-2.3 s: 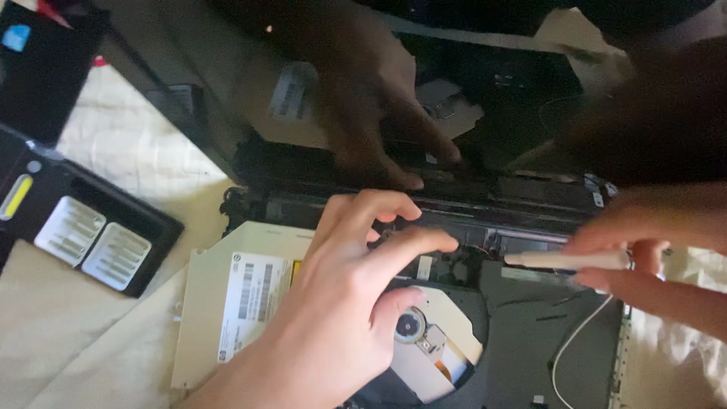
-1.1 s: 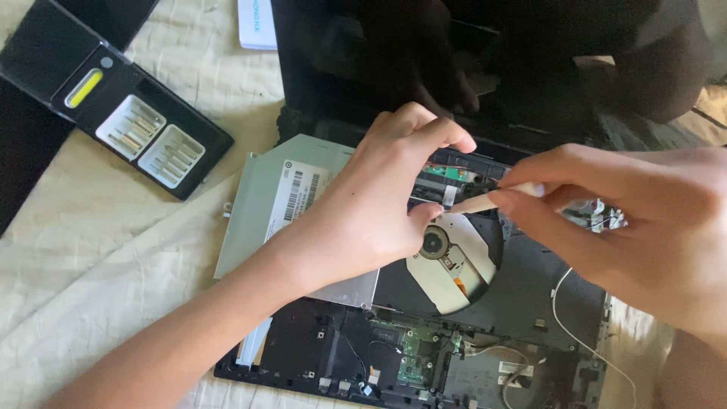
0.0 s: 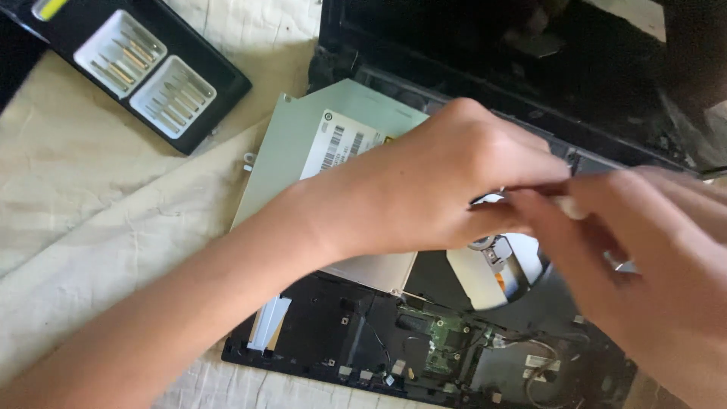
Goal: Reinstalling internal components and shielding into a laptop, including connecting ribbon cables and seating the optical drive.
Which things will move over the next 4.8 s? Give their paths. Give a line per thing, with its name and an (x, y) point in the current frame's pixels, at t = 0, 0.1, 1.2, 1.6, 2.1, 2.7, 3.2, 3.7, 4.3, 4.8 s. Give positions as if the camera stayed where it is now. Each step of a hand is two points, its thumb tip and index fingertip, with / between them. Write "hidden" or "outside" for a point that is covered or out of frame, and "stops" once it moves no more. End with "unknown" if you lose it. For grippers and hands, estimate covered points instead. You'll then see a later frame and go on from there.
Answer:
white precision screwdriver: (559, 203) (564, 205) (581, 218) (561, 216) (566, 217) (574, 219) hidden hidden (529, 208) (725, 242)
left hand: (528, 234)/(517, 210) (531, 229)/(516, 213) (515, 123)/(575, 49) (523, 123)/(587, 60) (522, 120)/(579, 56) (523, 121)/(561, 121) (527, 126)/(568, 130) (507, 121)/(542, 117) (502, 122)/(555, 118) (529, 159)/(547, 158)
right hand: (531, 197)/(573, 221) (529, 214)/(574, 212) (567, 221)/(628, 275) (610, 234)/(596, 212) (611, 228)/(608, 229) (557, 238)/(595, 216) (615, 202)/(538, 150) (593, 218)/(604, 213) (548, 210)/(616, 228) (643, 235)/(645, 264)

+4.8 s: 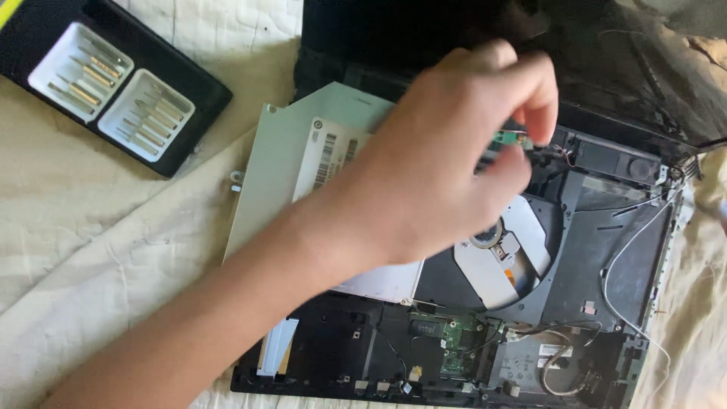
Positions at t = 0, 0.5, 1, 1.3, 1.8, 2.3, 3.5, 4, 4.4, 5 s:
white precision screwdriver: (711, 212) (608, 245) (616, 223) (630, 203) (588, 202) (565, 205) outside outside (682, 283) (611, 288)
silver optical drive with black tray: (398, 210) (398, 210) (398, 210) (398, 210) (397, 210) (417, 214) (713, 269) (537, 198) (502, 179) (622, 212)
left hand: (507, 147)/(524, 145) (475, 202)/(519, 196) (525, 176)/(553, 124) (313, 331)/(393, 119) (324, 290)/(401, 101) (352, 234)/(323, 111) unknown
right hand: (630, 211)/(634, 240) (610, 250)/(588, 272) (616, 269)/(593, 241) (569, 264)/(611, 201) (526, 265)/(563, 202) (506, 264)/(541, 207) (694, 276)/outside (653, 213)/(631, 195) (650, 199)/(644, 188) (583, 285)/(599, 277)

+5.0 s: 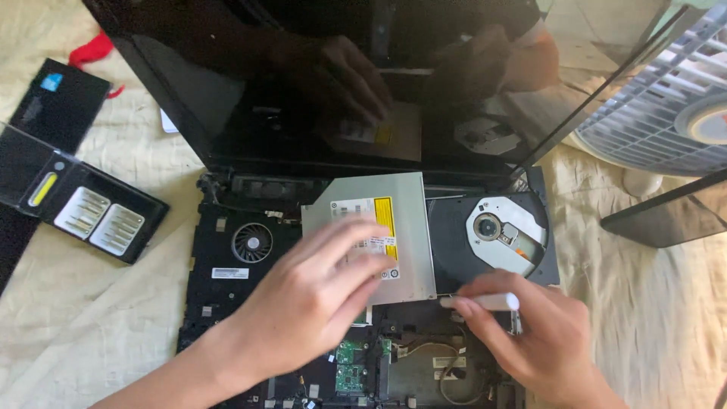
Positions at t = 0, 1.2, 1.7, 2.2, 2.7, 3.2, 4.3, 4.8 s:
white precision screwdriver: (483, 302) (526, 284) (525, 299) (523, 301) (479, 313) (478, 304) (453, 317) (455, 301)
left hand: (377, 279)/(389, 264) (417, 270)/(430, 274) (420, 269)/(431, 273) (418, 271)/(430, 275) (417, 267)/(430, 269) (412, 267)/(428, 266) (432, 307)/(436, 304) (437, 303)/(443, 299)
right hand: (461, 304)/(469, 295) (546, 279)/(526, 271) (543, 296)/(530, 282) (539, 299)/(529, 282) (454, 308)/(473, 304) (458, 298)/(475, 295) (446, 320)/(446, 312) (444, 299)/(458, 295)

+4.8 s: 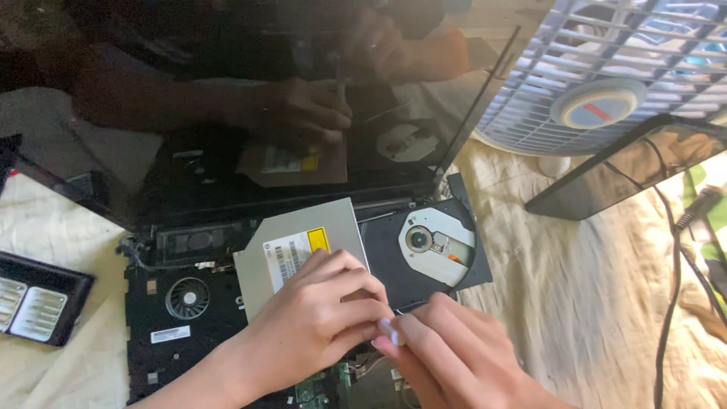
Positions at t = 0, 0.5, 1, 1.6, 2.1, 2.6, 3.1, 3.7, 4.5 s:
white precision screwdriver: (390, 331) (379, 344) hidden hidden hidden hidden hidden hidden (389, 332)
left hand: (380, 330)/(385, 326) (378, 340)/(380, 333) (380, 337)/(393, 315) (380, 326)/(385, 322) (379, 327)/(384, 323) (368, 313)/(394, 266) (349, 322)/(380, 303) (365, 324)/(357, 325) (369, 328)/(361, 327)
right hand: (380, 330)/(390, 324) (355, 377)/(371, 330) (366, 384)/(365, 334) (383, 351)/(400, 335) (387, 345)/(382, 335) (403, 335)/(390, 306) (387, 341)/(370, 324) (389, 363)/(349, 324) (370, 345)/(384, 282)

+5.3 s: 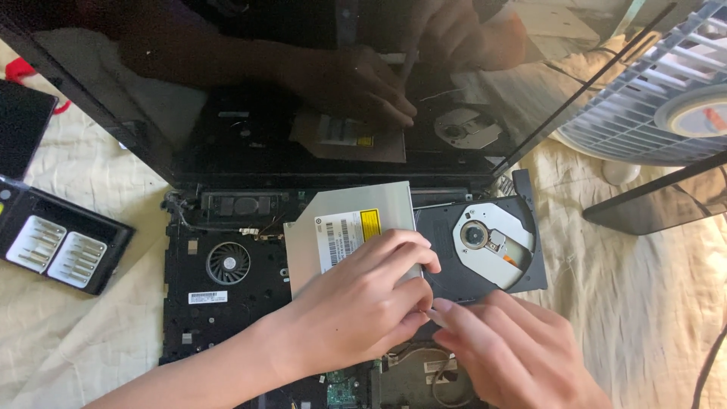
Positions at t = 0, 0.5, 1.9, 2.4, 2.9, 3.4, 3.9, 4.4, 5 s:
white precision screwdriver: (438, 319) hidden (519, 313) (488, 296) (333, 196) (320, 192) (299, 205) hidden hidden
left hand: (421, 315)/(413, 309) (423, 313)/(412, 312) (431, 318)/(421, 315) (147, 287)/(136, 296) (149, 335)/(141, 340) (187, 307)/(165, 299) (279, 237)/(289, 219) (291, 234)/(298, 212) (292, 244)/(299, 212)
right hand: (440, 327)/(442, 299) (453, 341)/(437, 310) (516, 307)/(531, 292) (484, 309)/(500, 282) (333, 195)/(340, 181) (316, 198)/(323, 181) (301, 213)/(292, 203) (296, 233)/(283, 228) (281, 205)/(286, 213)

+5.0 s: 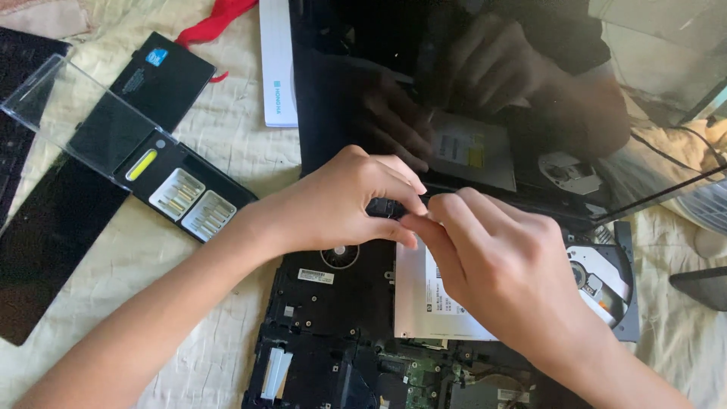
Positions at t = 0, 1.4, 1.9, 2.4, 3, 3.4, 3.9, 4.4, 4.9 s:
white precision screwdriver: hidden hidden hidden hidden (430, 227) (434, 229) (440, 231) (446, 233) (451, 239)
left hand: (412, 250)/(422, 222) (406, 243)/(428, 223) (409, 249)/(425, 229) (409, 246)/(425, 228) (402, 245)/(419, 224) (407, 242)/(427, 220) (395, 237)/(424, 226) (404, 238)/(405, 234) (413, 247)/(409, 238)
right hand: (426, 214)/(438, 222) (456, 259)/(411, 220) (459, 247)/(410, 226) (471, 256)/(418, 227) (415, 242)/(425, 205) (471, 250)/(421, 219) (477, 264)/(430, 222) (497, 265)/(452, 236) (495, 275)/(453, 244)

